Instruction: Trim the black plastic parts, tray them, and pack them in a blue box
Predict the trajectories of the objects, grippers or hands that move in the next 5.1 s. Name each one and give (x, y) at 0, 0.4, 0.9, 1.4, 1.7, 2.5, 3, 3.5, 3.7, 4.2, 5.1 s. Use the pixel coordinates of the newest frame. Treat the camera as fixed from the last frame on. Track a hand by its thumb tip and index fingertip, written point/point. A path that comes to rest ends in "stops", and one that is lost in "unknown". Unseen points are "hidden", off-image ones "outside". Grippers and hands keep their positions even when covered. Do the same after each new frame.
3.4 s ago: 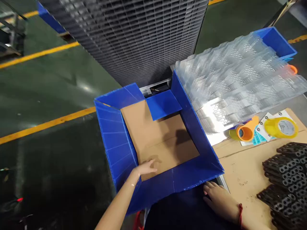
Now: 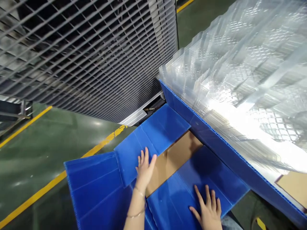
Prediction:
blue corrugated plastic box: (168, 172) (171, 169) (170, 172) (165, 182) (159, 183) (161, 161) (170, 149) (174, 169) (174, 169) (158, 164) (153, 163)
orange and blue tape dispenser: outside outside outside outside outside outside outside (249, 205) (188, 182) (188, 177) (148, 145)
left hand: (149, 153)/(144, 147) (169, 155)/(157, 145) (165, 156)/(158, 146) (157, 157)/(149, 145) (147, 158)/(144, 146) (160, 150)/(153, 139) (164, 149)/(153, 140) (161, 153)/(155, 142) (160, 153)/(156, 142) (149, 136)/(146, 127) (146, 132)/(144, 125)
right hand: (191, 203)/(194, 189) (234, 214)/(238, 205) (268, 227)/(284, 211) outside/(264, 207) outside/(197, 212) (205, 220)/(196, 199) outside (216, 191)/(215, 179) (192, 202)/(185, 199) (177, 178)/(186, 188) (142, 148)/(153, 154)

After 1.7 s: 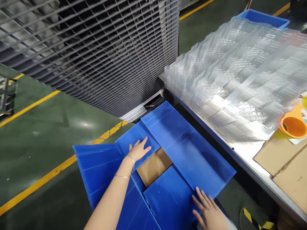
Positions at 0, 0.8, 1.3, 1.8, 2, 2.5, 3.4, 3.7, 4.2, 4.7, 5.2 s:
blue corrugated plastic box: (161, 169) (164, 149) (172, 140) (174, 157) (174, 157) (161, 151) (156, 151) (155, 152) (150, 149) (155, 148) (155, 148)
orange and blue tape dispenser: (294, 123) (294, 123) (294, 123) (236, 179) (186, 168) (185, 163) (150, 135) (150, 134) (151, 137) stops
left hand: (150, 147)/(147, 138) (163, 139)/(155, 132) (165, 140)/(154, 134) (161, 145)/(156, 136) (160, 146)/(157, 135) (151, 130)/(148, 121) (149, 126)/(146, 120) (148, 124)/(146, 119) (143, 123)/(146, 120) (148, 128)/(151, 133) (149, 131)/(147, 134)
right hand: (197, 210)/(194, 195) (201, 200)/(193, 183) (300, 138)/(303, 133) (211, 172)/(210, 163) (190, 184)/(184, 183) (177, 165)/(185, 174) (146, 137)/(155, 144) (147, 135)/(156, 143) (148, 140)/(157, 145) (149, 142)/(158, 146) (148, 142)/(158, 147)

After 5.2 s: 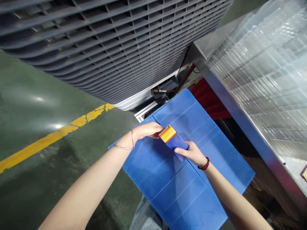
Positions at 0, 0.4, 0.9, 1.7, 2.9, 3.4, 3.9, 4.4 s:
orange and blue tape dispenser: (174, 141) (173, 140) (173, 157) (171, 168) (171, 172) stops
left hand: (170, 131)/(164, 134) (171, 130)/(163, 134) (165, 143)/(166, 148) (162, 165)/(164, 170) (162, 171)/(158, 178) (163, 171)/(158, 179) (163, 176)/(159, 180) (166, 170)/(163, 175)
right hand: (173, 150)/(181, 153) (173, 151)/(180, 153) (174, 172)/(179, 166) (177, 183)/(174, 172) (179, 182)/(176, 174) stops

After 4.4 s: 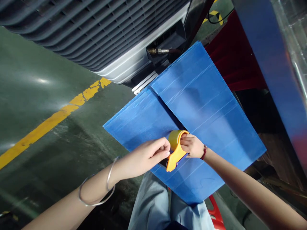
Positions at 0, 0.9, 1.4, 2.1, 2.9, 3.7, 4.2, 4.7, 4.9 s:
orange and blue tape dispenser: (176, 150) (175, 149) (175, 142) (170, 109) (162, 101) (165, 107) (225, 173) (240, 191) (242, 194)
left hand: (168, 150)/(165, 155) (162, 150)/(165, 153) (158, 138)/(159, 144) (140, 72)/(140, 75) (146, 82)/(146, 85) (156, 76)/(161, 88) (164, 88)/(153, 73) (197, 129)/(189, 114) (209, 147)/(203, 132)
right hand: (181, 157)/(177, 150) (181, 158)/(177, 149) (177, 159)/(179, 148) (164, 113)/(176, 123) (155, 101)/(167, 113) (161, 109)/(174, 118) (230, 185)/(226, 185) (248, 201)/(242, 202) (250, 202)/(242, 203)

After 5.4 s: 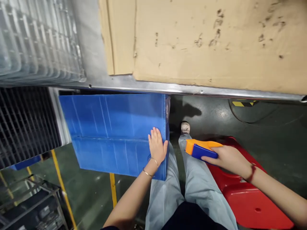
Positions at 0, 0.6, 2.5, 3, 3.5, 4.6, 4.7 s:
orange and blue tape dispenser: (202, 149) (175, 139) (201, 38) (179, 49) hidden hidden hidden
left hand: (166, 140)/(157, 129) (162, 140)/(149, 128) unknown
right hand: (202, 157)/(211, 157) (165, 138)/(170, 137) (170, 42)/(185, 51) (190, 55)/(172, 43) unknown

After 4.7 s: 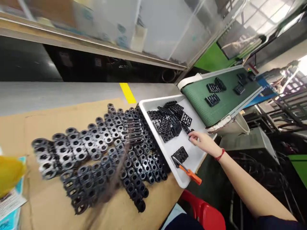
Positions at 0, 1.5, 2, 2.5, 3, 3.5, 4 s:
right hand: (191, 140)/(189, 137) (192, 161)/(193, 163) unknown

